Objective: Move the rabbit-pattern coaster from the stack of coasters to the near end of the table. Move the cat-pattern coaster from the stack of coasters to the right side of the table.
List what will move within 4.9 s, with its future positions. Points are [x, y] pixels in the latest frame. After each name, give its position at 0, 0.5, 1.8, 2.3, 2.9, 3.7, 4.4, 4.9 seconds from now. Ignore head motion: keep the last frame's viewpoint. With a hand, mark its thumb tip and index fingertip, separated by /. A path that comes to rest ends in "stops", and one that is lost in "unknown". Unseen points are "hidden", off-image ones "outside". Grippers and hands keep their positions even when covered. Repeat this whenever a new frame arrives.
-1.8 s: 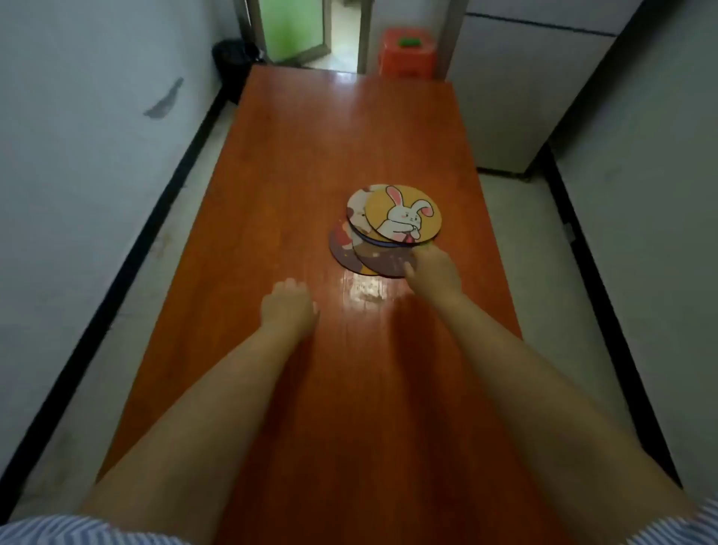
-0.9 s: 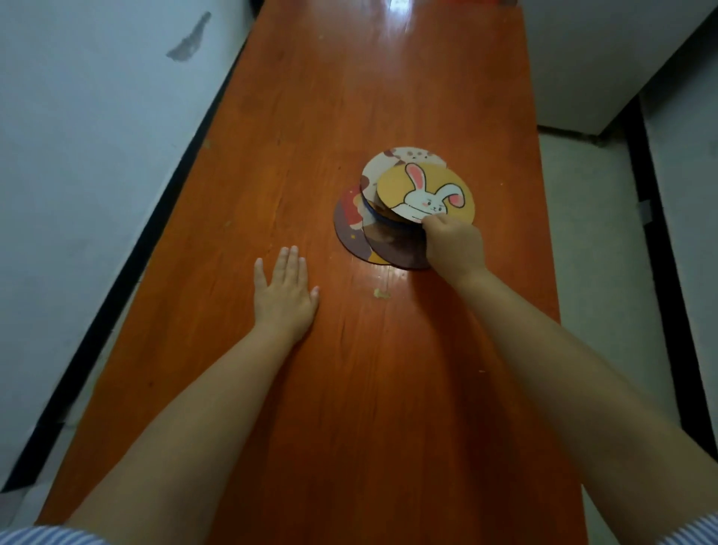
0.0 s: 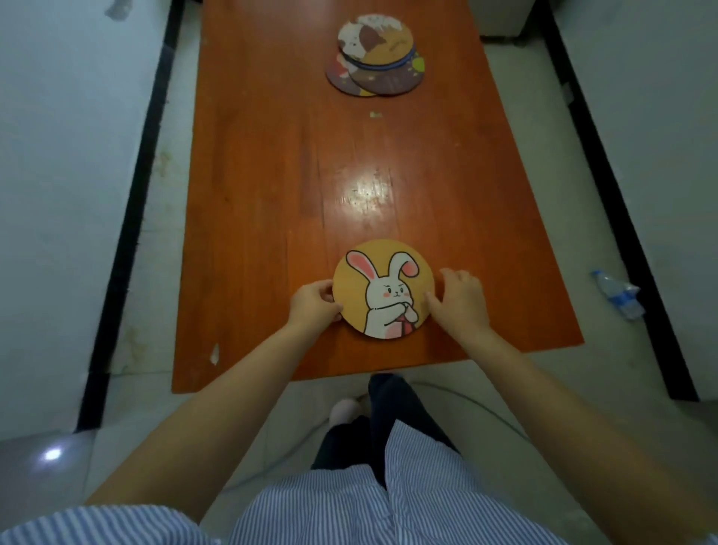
yellow rabbit coaster: [383, 289] [380, 298] [401, 295] stops
orange Meow cat coaster: [375, 39] [375, 39] [375, 39] [375, 39] [375, 39] [369, 30] [267, 145] [250, 168]
left hand: [338, 304]/[331, 281] [332, 305]/[337, 297] [156, 230]/[164, 227] [114, 140]/[126, 140] [213, 41]/[221, 41] [271, 42]/[294, 32] [259, 133]/[277, 125] [242, 139]/[251, 144]
right hand: [428, 290]/[440, 274] [423, 290]/[430, 292] [229, 225]/[234, 204] [206, 158]/[227, 148] [293, 50]/[310, 58] [349, 36]/[349, 45] [238, 167]/[239, 167] [218, 213]/[220, 201]

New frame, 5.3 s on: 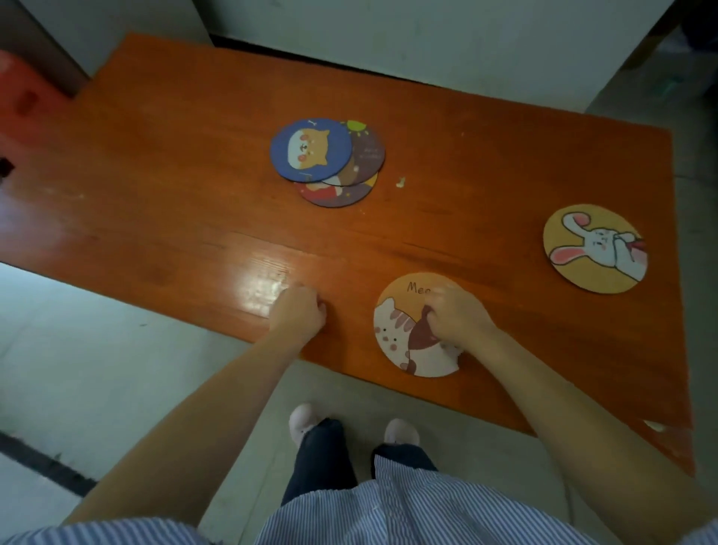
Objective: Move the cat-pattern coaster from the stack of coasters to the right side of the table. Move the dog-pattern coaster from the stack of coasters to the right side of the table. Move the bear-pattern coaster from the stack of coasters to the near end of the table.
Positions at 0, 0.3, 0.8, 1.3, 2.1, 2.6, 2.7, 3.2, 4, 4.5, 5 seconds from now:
blue dog coaster: [311, 149] [311, 149] [307, 149] [246, 143] [169, 241] [185, 254] [183, 254] [179, 248] stops
left hand: [321, 298]/[312, 298] [208, 243]/[205, 239] [172, 209]/[160, 182] [156, 185]/[157, 183] [133, 246]/[111, 237] [141, 260]/[152, 249] [136, 259]/[150, 246] outside outside [103, 3]/[116, 11] [225, 72]/[236, 76]
right hand: [431, 301]/[422, 302] [328, 225]/[327, 225] [281, 175]/[298, 158] [248, 170]/[245, 153] [204, 296]/[190, 278] [207, 320]/[197, 297] [206, 318]/[197, 299] [28, 186]/[32, 181] [2, 45]/[12, 43] [123, 21]/[140, 23] [219, 105]/[232, 114]

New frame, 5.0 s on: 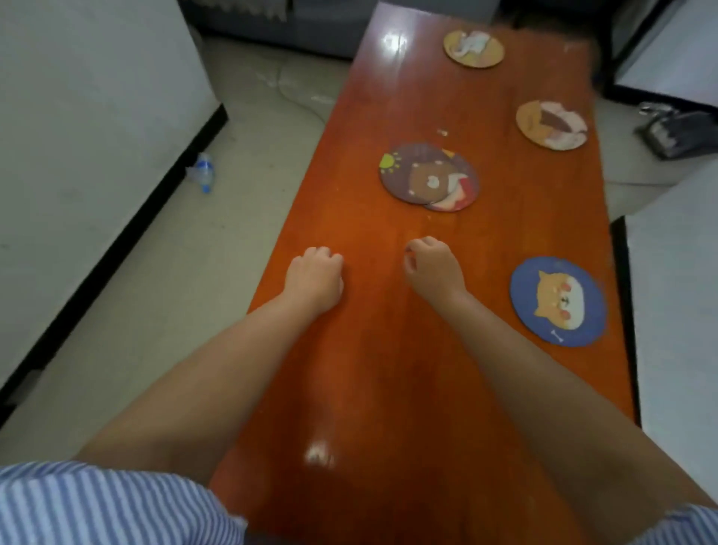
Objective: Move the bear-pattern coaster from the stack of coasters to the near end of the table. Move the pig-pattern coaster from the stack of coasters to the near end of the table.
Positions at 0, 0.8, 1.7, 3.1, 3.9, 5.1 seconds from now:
brown bear coaster with sun: [418, 173] [414, 194] [384, 435] [424, 449] stops
purple pig coaster with balloon: [460, 192] [460, 192] [460, 192] [460, 192] [460, 192] [440, 194]
left hand: [338, 267]/[332, 264] [353, 228]/[345, 219] [349, 426]/[343, 390] [274, 346]/[280, 337] [275, 151]/[287, 156] [368, 126]/[402, 120]
right hand: [410, 253]/[408, 249] [432, 236]/[426, 227] [433, 432]/[438, 452] [350, 382]/[366, 369] [332, 194]/[347, 199] [401, 174]/[407, 179]

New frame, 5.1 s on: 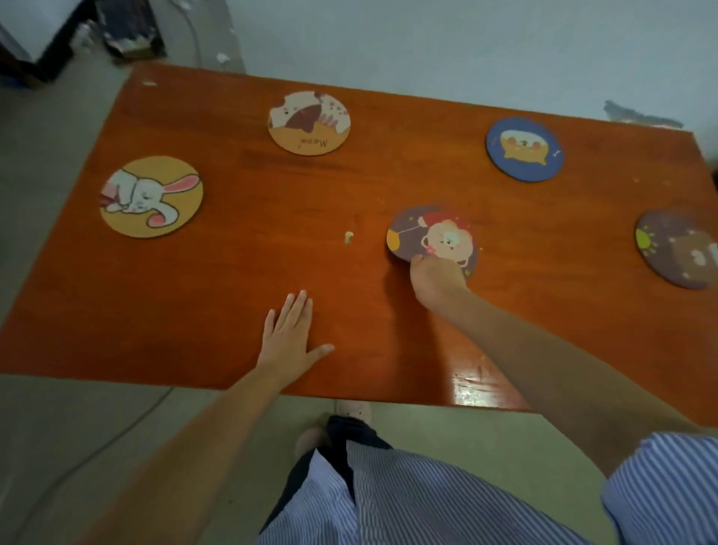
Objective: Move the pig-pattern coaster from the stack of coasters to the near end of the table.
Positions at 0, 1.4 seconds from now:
purple pig coaster with balloon: [432, 240] [421, 327]
left hand: [332, 341]/[307, 294] [376, 312]/[362, 296]
right hand: [431, 282]/[425, 277] [467, 325]/[476, 325]

